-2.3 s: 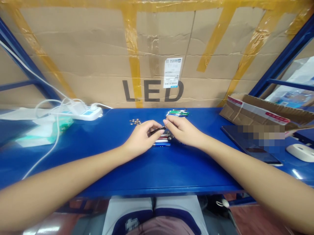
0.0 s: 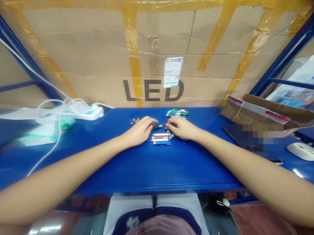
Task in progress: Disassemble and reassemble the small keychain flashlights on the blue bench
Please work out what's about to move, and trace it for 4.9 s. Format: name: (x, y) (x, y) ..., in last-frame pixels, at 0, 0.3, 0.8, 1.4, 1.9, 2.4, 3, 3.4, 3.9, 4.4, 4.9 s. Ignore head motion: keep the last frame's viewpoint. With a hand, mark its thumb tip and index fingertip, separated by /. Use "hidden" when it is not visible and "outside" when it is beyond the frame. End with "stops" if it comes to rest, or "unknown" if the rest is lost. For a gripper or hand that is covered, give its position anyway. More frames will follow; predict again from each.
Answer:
black keychain flashlight: (156, 127) (158, 128) (159, 132) stops
green keychain flashlight: hidden hidden (173, 115) (173, 115) (175, 116) (177, 118) (166, 126) (155, 123) (154, 128) (154, 123) (154, 125)
green carabiner clip: hidden hidden hidden hidden (183, 116) (181, 107) (168, 116) (167, 113) (165, 121) stops
left hand: (153, 125)/(158, 124) (158, 129)/(164, 126) (159, 132)/(162, 131) (162, 141)/(166, 131) (162, 139)/(165, 131) (161, 135)/(164, 128) (167, 134)/(166, 126) (160, 123)/(161, 123) (161, 128)/(163, 128) (156, 122)/(160, 123) (160, 126)/(162, 125)
right hand: (166, 125)/(168, 129) (167, 125)/(170, 129) (180, 118)/(179, 115) (182, 119)/(181, 118) (183, 120)/(182, 118) (183, 109)/(181, 108) (169, 112)/(175, 111) (169, 113)/(172, 108) (166, 124)/(161, 117) (161, 125)/(163, 132) (164, 121)/(168, 130)

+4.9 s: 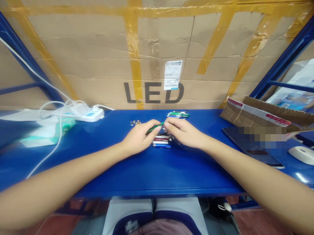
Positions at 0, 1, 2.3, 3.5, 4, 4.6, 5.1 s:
green carabiner clip: (164, 123) (164, 129) (165, 122) (178, 127) hidden hidden hidden
right hand: (164, 123)/(168, 132) (163, 135)/(171, 140) (166, 126)/(169, 130) (177, 124)/(180, 126) (167, 131)/(166, 132) (166, 129)/(170, 134) (163, 124)/(169, 132)

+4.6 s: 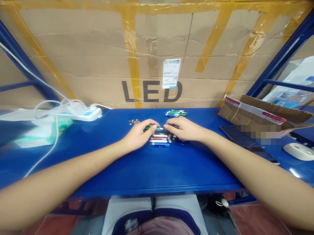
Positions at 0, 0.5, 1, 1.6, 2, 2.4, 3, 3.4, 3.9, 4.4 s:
green keychain flashlight: (153, 128) (153, 130) (157, 132) (147, 125) (134, 121) (132, 122) (145, 121) (158, 129) stops
silver flashlight end cap: (161, 129) (162, 127) (163, 127) (167, 120) (166, 126) (166, 127) (165, 128) (166, 128) hidden hidden
left hand: (158, 126)/(160, 127) (162, 128)/(163, 131) (162, 125)/(160, 136) (153, 117)/(151, 129) (137, 123)/(135, 124) (134, 124)/(131, 124) (146, 121)/(150, 119) (155, 128)/(162, 126) (144, 115)/(146, 113) (142, 111)/(145, 111)
right hand: (165, 127)/(168, 133) (162, 123)/(168, 131) (163, 124)/(167, 131) (167, 118)/(171, 125) (166, 124)/(168, 130) (165, 126)/(170, 131) (165, 127)/(169, 131) (166, 127)/(170, 131) (167, 125)/(169, 128) (168, 127)/(168, 128)

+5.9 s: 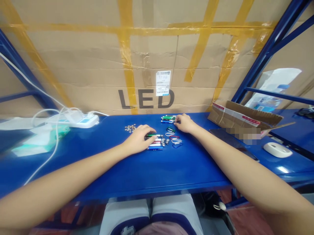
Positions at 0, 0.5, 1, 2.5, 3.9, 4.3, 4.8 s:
black keychain flashlight: (168, 121) (169, 120) (163, 120) (148, 129) (150, 132) stops
black carabiner clip: hidden (177, 116) (170, 115) (158, 128) (159, 131) stops
left hand: (156, 137)/(156, 133) (156, 136)/(157, 133) (156, 131)/(156, 124) (154, 128)/(157, 126) (155, 128)/(155, 135) (156, 129)/(155, 136) (155, 129)/(154, 138)
right hand: (175, 123)/(175, 123) (176, 115)/(176, 116) (168, 110)/(173, 111) (156, 128)/(161, 135) (157, 134)/(163, 138) (158, 135)/(163, 139) (159, 133)/(163, 136)

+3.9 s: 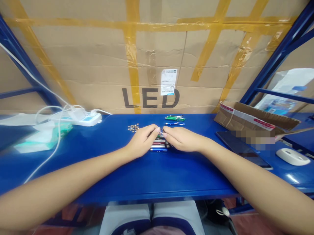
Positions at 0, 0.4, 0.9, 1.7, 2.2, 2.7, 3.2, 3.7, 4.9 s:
black carabiner clip: (163, 132) (164, 132) (163, 132) (170, 119) (175, 129) (174, 130) (181, 134) hidden hidden
blue carabiner clip: (182, 144) (182, 144) (182, 144) (182, 144) (182, 144) (182, 144) (184, 150) stops
red carabiner clip: (179, 139) (179, 139) (179, 139) (179, 139) (179, 139) (182, 141) (185, 143) hidden hidden
left hand: (160, 129)/(159, 136) (160, 130)/(159, 137) (159, 129)/(158, 139) (159, 127)/(161, 127) (159, 134)/(161, 132) (159, 133)/(161, 132) (159, 133)/(161, 132) (162, 132)/(160, 134) (164, 132)/(164, 137)
right hand: (162, 135)/(167, 140) (162, 136)/(167, 140) (163, 134)/(167, 137) (170, 120)/(171, 126) (175, 129)/(181, 135) (172, 136)/(170, 130) (181, 140)/(178, 138) (161, 129)/(164, 134) (162, 125)/(169, 133)

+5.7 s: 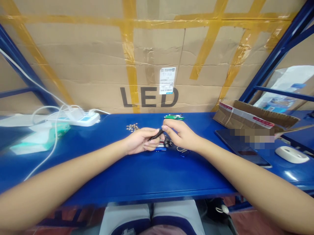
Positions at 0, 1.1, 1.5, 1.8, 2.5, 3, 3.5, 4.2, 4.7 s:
black keychain flashlight: (156, 135) (156, 137) (149, 135) (136, 127) (128, 123) (137, 125) (147, 128) (152, 131) (154, 132)
silver flashlight end cap: (162, 129) (161, 131) (166, 120) (167, 127) (168, 128) (168, 128) (168, 132) (169, 132) (170, 136)
left hand: (161, 130)/(163, 139) (162, 129)/(160, 139) (157, 129)/(150, 135) (140, 128)/(134, 130) (131, 124)/(126, 126) (131, 119)/(126, 126) (152, 128)/(153, 129) stops
right hand: (162, 127)/(167, 135) (162, 129)/(167, 136) (165, 119)/(169, 128) (166, 126)/(174, 132) (167, 127)/(174, 133) (167, 128)/(175, 133) (168, 131)/(175, 136) (169, 131)/(172, 133) (179, 124)/(177, 123)

